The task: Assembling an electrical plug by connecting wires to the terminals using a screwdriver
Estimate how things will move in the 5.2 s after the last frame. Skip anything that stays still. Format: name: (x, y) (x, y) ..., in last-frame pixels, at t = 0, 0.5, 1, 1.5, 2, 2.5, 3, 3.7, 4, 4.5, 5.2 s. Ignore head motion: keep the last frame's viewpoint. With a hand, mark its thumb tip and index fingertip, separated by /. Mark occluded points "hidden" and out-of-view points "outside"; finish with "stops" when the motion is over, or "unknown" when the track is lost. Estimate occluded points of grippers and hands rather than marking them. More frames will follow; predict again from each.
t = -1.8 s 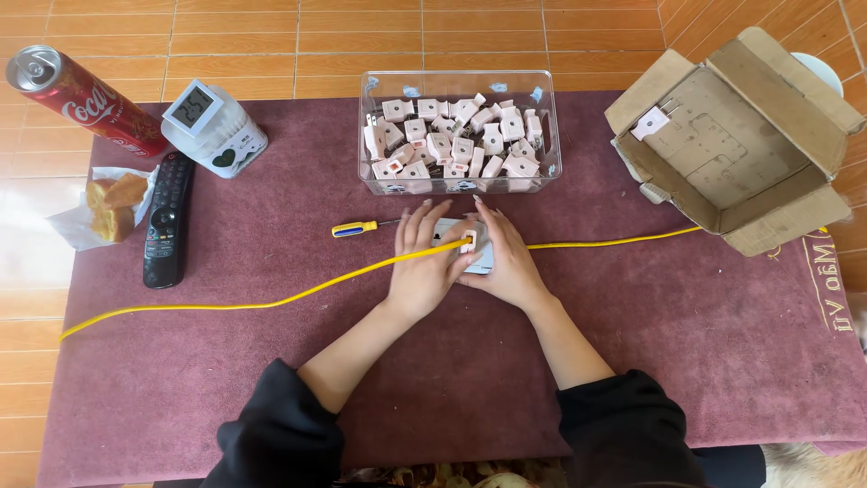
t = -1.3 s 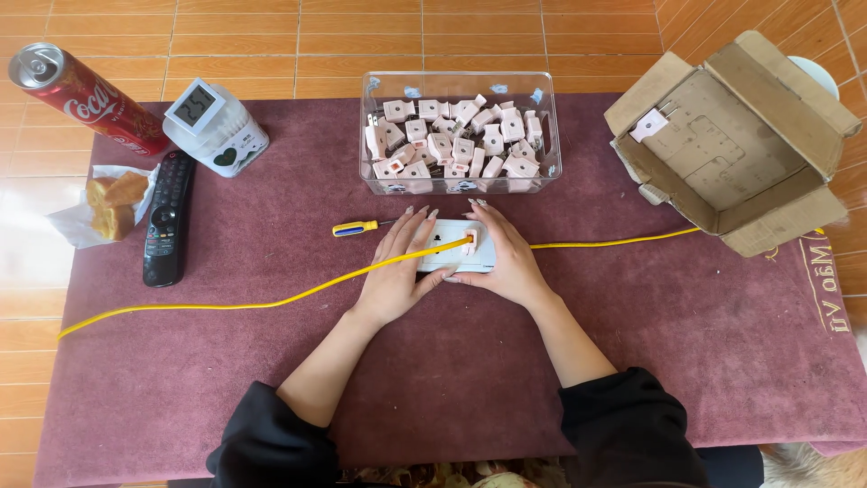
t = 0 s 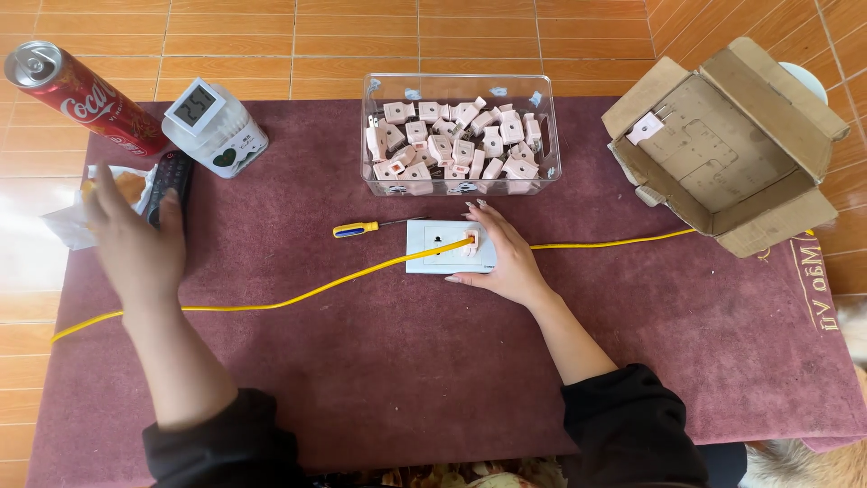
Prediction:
white power socket: (450, 247) (450, 245) (450, 245) (450, 245) (452, 246) (452, 246) (453, 246) (453, 244) (454, 245) (454, 245) (500, 254)
yellow plug cable: (271, 306) (271, 306) (271, 306) (271, 306) (271, 306) (271, 306) (271, 306) (271, 306) (271, 306) (271, 306) (249, 325)
pink plug housing: (471, 241) (471, 241) (471, 241) (471, 241) (471, 241) (471, 241) (471, 241) (471, 241) (471, 241) (471, 241) (424, 264)
left hand: (168, 198)/(102, 168) (228, 211)/(170, 169) (214, 209)/(148, 160) (325, 297)/(304, 228) (441, 306)/(392, 248) (448, 273)/(424, 211) (446, 273)/(426, 209) (449, 273)/(431, 212) (447, 272)/(430, 209) (447, 272)/(430, 210) (466, 309)/(449, 255)
right hand: (457, 281)/(472, 209) (458, 279)/(472, 206) (457, 279)/(471, 208) (458, 279)/(473, 207) (455, 277)/(472, 207) (455, 278)/(471, 206) (456, 277)/(471, 207) (457, 278)/(471, 208) (457, 278)/(471, 207) (457, 278)/(472, 207) (493, 290)/(547, 205)

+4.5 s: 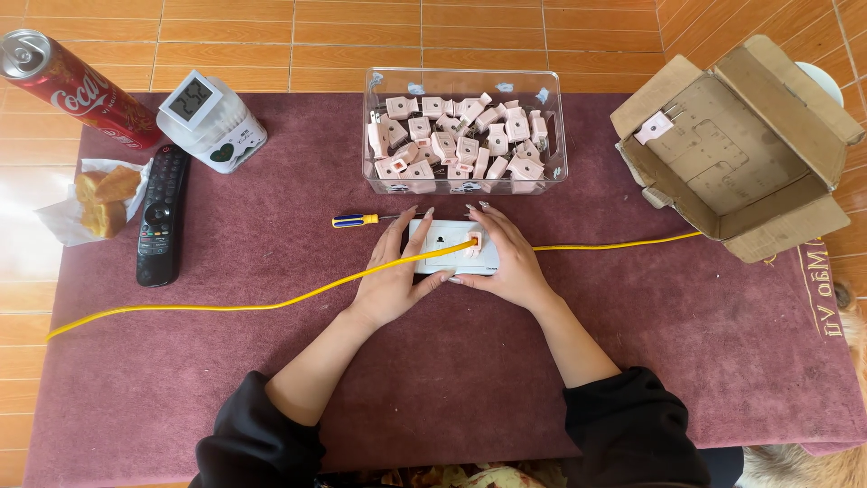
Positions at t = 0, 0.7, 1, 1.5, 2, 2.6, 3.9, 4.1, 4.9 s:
white power socket: (454, 248) (501, 258) (614, 247) stops
yellow and blue screwdriver: (371, 218) (371, 218) (371, 218) (371, 218) (372, 216) (396, 236) (411, 255) (410, 245) (410, 245)
yellow plug cable: (271, 306) (243, 334) (241, 305) (252, 305) (264, 288) stops
pink plug housing: (475, 243) (423, 270) (438, 235) (456, 249) (488, 225) (480, 228) (479, 238) stops
left hand: (447, 275)/(429, 213) (466, 316)/(449, 262) (473, 281)/(451, 222) (476, 303)/(471, 267) (369, 230)/(363, 202) (387, 250)/(397, 226) (406, 238)/(414, 255) (410, 249)/(417, 229) (416, 253)/(415, 219)
right hand: (456, 280)/(472, 209) (493, 294)/(550, 209) (586, 271)/(664, 238) (470, 221)/(456, 247) (510, 209)/(495, 206) (495, 218)/(479, 202) (480, 239)/(481, 214) stops

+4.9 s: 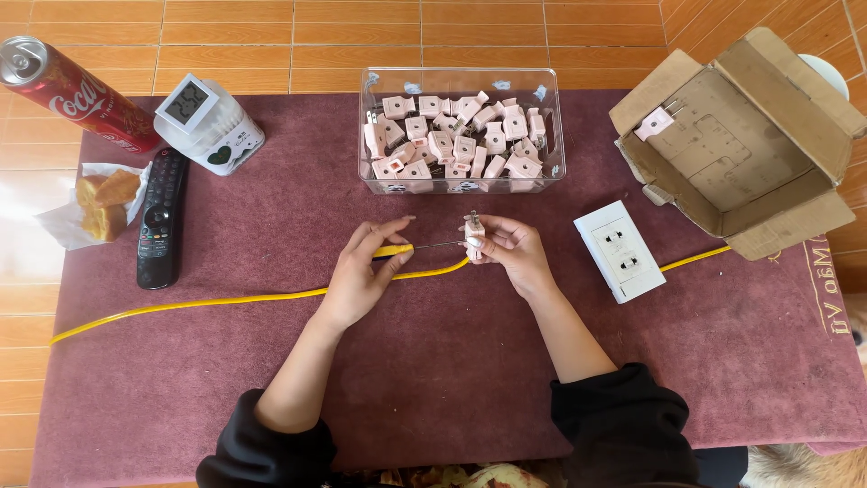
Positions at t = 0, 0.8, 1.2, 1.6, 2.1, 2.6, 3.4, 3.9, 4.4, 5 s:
yellow and blue screwdriver: (404, 249) (406, 250) (404, 257) (402, 258) (403, 255) (403, 256) (427, 286) stops
yellow plug cable: (264, 296) (264, 296) (264, 297) (264, 297) (264, 297) (263, 297) (272, 303) stops
pink plug housing: (474, 239) (475, 240) (473, 244) (471, 244) (473, 243) (471, 241) (480, 241) (545, 221) (528, 227) (540, 228)
left hand: (411, 257)/(409, 223) (414, 257)/(412, 226) (402, 249)/(410, 244) (398, 246)/(406, 246) (411, 259)/(409, 232) (402, 249)/(397, 262) (427, 291)/(430, 281) stops
right hand: (474, 240)/(475, 219) (473, 242)/(476, 221) (471, 246)/(475, 223) (470, 248)/(474, 223) (470, 245)/(476, 222) (471, 244)/(478, 221) (474, 238)/(474, 213) (511, 214)/(538, 194) (508, 229)/(524, 199) (483, 231)/(482, 226)

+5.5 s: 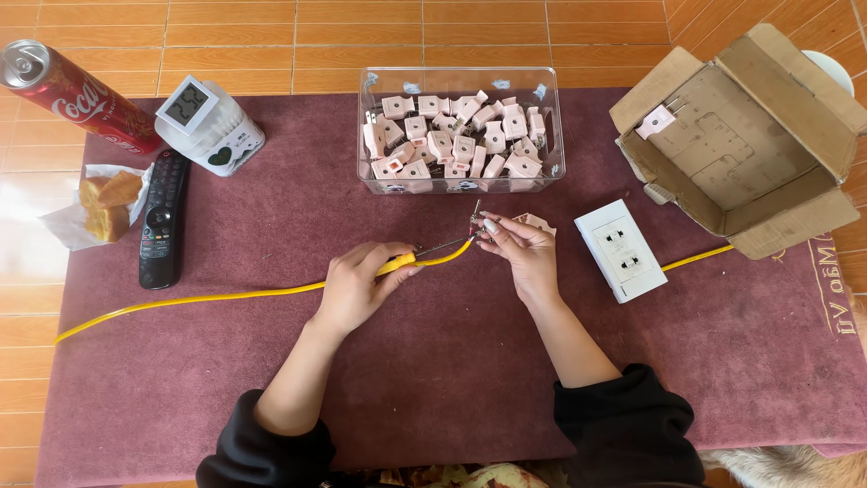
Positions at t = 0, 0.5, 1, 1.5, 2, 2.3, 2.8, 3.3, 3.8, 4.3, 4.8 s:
yellow and blue screwdriver: (406, 258) (407, 256) (407, 259) (404, 261) (402, 256) (402, 262) (410, 273) (409, 280) (396, 264) (398, 259) (403, 259)
yellow plug cable: (268, 291) (268, 302) (268, 305) (268, 304) (268, 303) (268, 303) (271, 303) (271, 302) (269, 306) stops
metal plug prong: (475, 217) (471, 233) (475, 238) (471, 243) (471, 240) (470, 240) (471, 225) (474, 225) (478, 234) (471, 245) (469, 246)
metal plug prong: (478, 230) (478, 247) (480, 251) (478, 254) (479, 252) (477, 252) (478, 239) (484, 235) (477, 242) (472, 252) (471, 253)
left hand: (412, 268)/(409, 252) (409, 260)/(411, 251) (405, 260)/(414, 255) (399, 251)/(407, 250) (410, 262)/(412, 247) (400, 249)/(398, 274) (418, 282)/(422, 271) (414, 282)/(420, 278) (410, 270)/(410, 251) (402, 265)/(402, 257) (406, 266)/(412, 261)
right hand: (488, 224)/(490, 211) (481, 234)/(481, 224) (479, 240)/(481, 230) (477, 244)/(479, 234) (479, 240)/(480, 231) (477, 240)/(478, 231) (484, 229)/(483, 223) (501, 215)/(491, 218) (483, 232)/(477, 225) (480, 236)/(477, 230) (476, 238)/(476, 233)

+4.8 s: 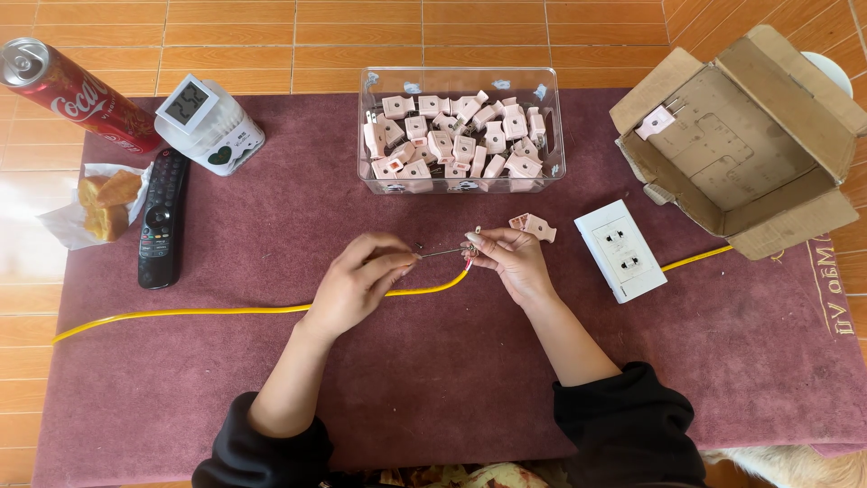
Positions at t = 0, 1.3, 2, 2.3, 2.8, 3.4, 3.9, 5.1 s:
yellow and blue screwdriver: (404, 259) (393, 260) (407, 286) stops
yellow plug cable: (268, 310) (269, 310) (271, 304) (271, 309) (271, 309) (254, 299) stops
metal plug prong: (470, 247) (468, 247) (476, 233) (479, 236) (476, 248) (444, 266) (437, 275) (434, 271)
metal plug prong: (471, 253) (469, 252) (479, 237) (483, 240) (480, 251) (458, 269) (470, 264) (471, 261)
left hand: (406, 266)/(412, 262) (397, 265)/(383, 266) (415, 281)/(418, 278) (418, 286)/(417, 284) (418, 283)/(418, 280) (421, 277)/(434, 264) (421, 277)/(423, 273) (421, 275)/(422, 273)
right hand: (477, 238)/(476, 233) (476, 237)/(475, 230) (491, 224)/(484, 222) (490, 224)/(485, 226) (487, 229)/(484, 235) (458, 267)/(452, 256) (452, 269)/(450, 240) (515, 247)/(517, 213)

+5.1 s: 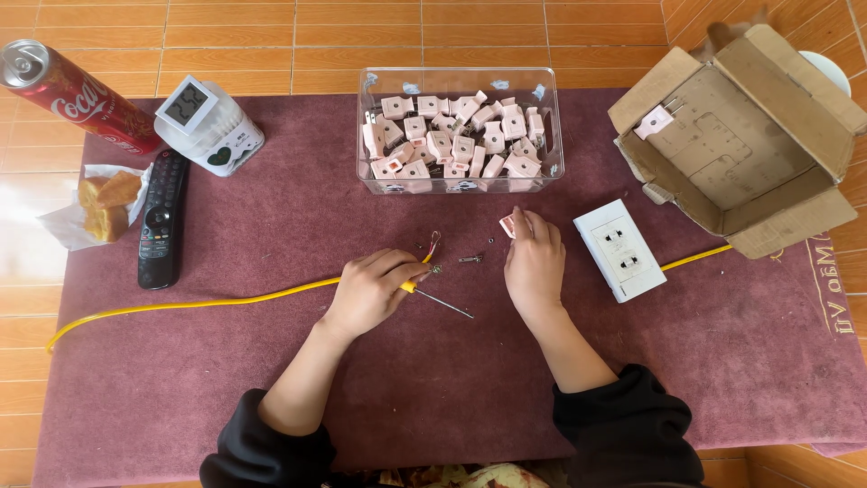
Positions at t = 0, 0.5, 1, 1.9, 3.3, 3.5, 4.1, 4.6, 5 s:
yellow and blue screwdriver: (409, 286) (409, 286) (409, 286) (403, 283) (413, 275) (417, 271) stops
pink plug housing: hidden (512, 236) (520, 231) (445, 278) (486, 237) stops
pink plug cover half: (509, 225) (491, 224) stops
metal plug prong: (433, 270) (433, 270) (433, 270) (439, 279) (482, 234) stops
left hand: (420, 273)/(422, 272) (421, 273)/(421, 273) (420, 273)/(421, 275) (427, 280)/(429, 275) (420, 275)/(427, 262) (412, 268)/(418, 268) (411, 262)/(409, 231) (424, 273)/(428, 248) (424, 272)/(433, 254)
right hand: (515, 245)/(516, 211) (496, 246)/(513, 219) (502, 241)/(524, 211) (440, 289)/(441, 294) (480, 241)/(479, 257) (482, 238)/(485, 257) stops

